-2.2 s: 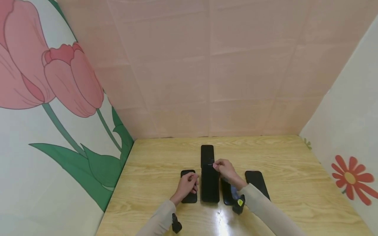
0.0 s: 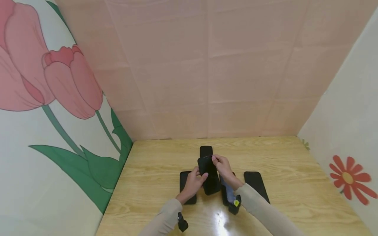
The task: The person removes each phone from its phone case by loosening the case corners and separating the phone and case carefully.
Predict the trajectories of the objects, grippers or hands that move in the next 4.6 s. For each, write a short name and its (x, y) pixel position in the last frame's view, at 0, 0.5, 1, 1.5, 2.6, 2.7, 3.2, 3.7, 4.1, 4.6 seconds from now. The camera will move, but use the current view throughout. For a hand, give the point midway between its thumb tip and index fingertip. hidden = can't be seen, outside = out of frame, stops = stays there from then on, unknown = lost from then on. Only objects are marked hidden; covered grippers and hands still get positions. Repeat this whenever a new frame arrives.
black smartphone with silver edge: (209, 175) (208, 175) (205, 175) (205, 176) (202, 167) (202, 166) (202, 165) (202, 165) (201, 166) (199, 166)
black phone case: (209, 176) (208, 176) (205, 176) (205, 177) (202, 167) (202, 167) (202, 165) (202, 166) (201, 166) (199, 166)
left hand: (213, 173) (212, 172) (209, 172) (209, 172) (205, 163) (205, 163) (205, 162) (204, 162) (203, 163) (201, 163)
right hand: (218, 157) (219, 158) (216, 159) (216, 159) (216, 164) (215, 165) (218, 168) (220, 167) (219, 170) (215, 167)

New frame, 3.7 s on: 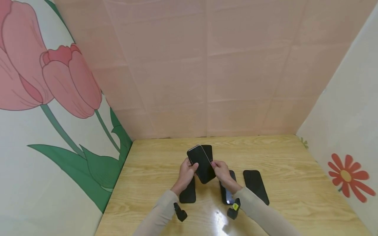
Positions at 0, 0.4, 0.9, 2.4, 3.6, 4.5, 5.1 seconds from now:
right hand: (220, 166) (219, 169) (214, 166) (212, 168) (215, 171) (216, 171) (214, 175)

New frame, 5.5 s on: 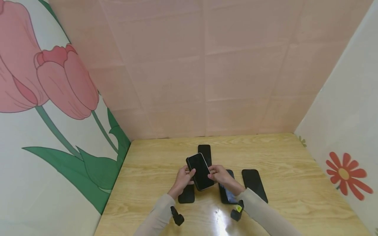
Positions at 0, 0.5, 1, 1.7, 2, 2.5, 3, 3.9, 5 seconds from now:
black smartphone with silver edge: (201, 171) (203, 171) (205, 170) (210, 166) (212, 163) (216, 159) (221, 155) stops
right hand: (214, 175) (216, 175) (218, 173) (223, 168) (225, 166) (228, 161) (233, 156) (234, 156) (237, 158)

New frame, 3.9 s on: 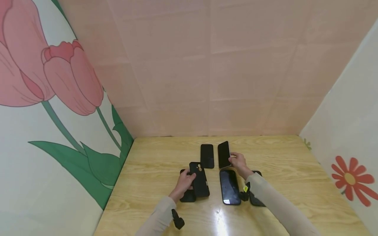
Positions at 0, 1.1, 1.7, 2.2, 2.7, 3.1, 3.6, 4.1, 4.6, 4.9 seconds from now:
black phone case: (200, 180) (201, 180) (201, 180) (201, 180) (202, 181) (203, 181) (203, 182) (205, 183) (207, 185) (207, 186)
left hand: (201, 172) (202, 173) (203, 173) (203, 174) (204, 174) (204, 174) (204, 174) (206, 175) stops
right hand: (237, 157) (240, 159) (239, 160) (238, 159) (238, 159) (238, 158) (235, 160) (235, 165) stops

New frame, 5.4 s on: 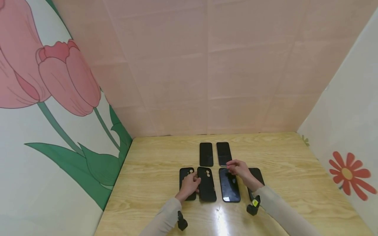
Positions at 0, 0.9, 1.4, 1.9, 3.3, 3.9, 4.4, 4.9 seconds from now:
right hand: (235, 166) (236, 169) (237, 169) (240, 172) (239, 175) (239, 170) (240, 168) (239, 167)

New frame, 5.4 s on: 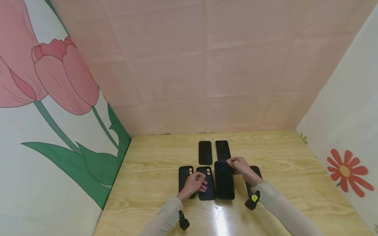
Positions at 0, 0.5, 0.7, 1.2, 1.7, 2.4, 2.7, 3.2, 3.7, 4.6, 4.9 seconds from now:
black smartphone in black case: (224, 180) (216, 177) (214, 178) (212, 177) (211, 177) (213, 174) (215, 175) (212, 173) stops
left hand: (212, 176) (214, 172) (215, 171) (213, 170) (213, 170) (215, 169) (217, 169) (213, 169) (213, 169) (210, 168) (210, 169)
right hand: (234, 163) (228, 161) (226, 161) (223, 160) (223, 160) (224, 163) (225, 161) (220, 164) (223, 165) stops

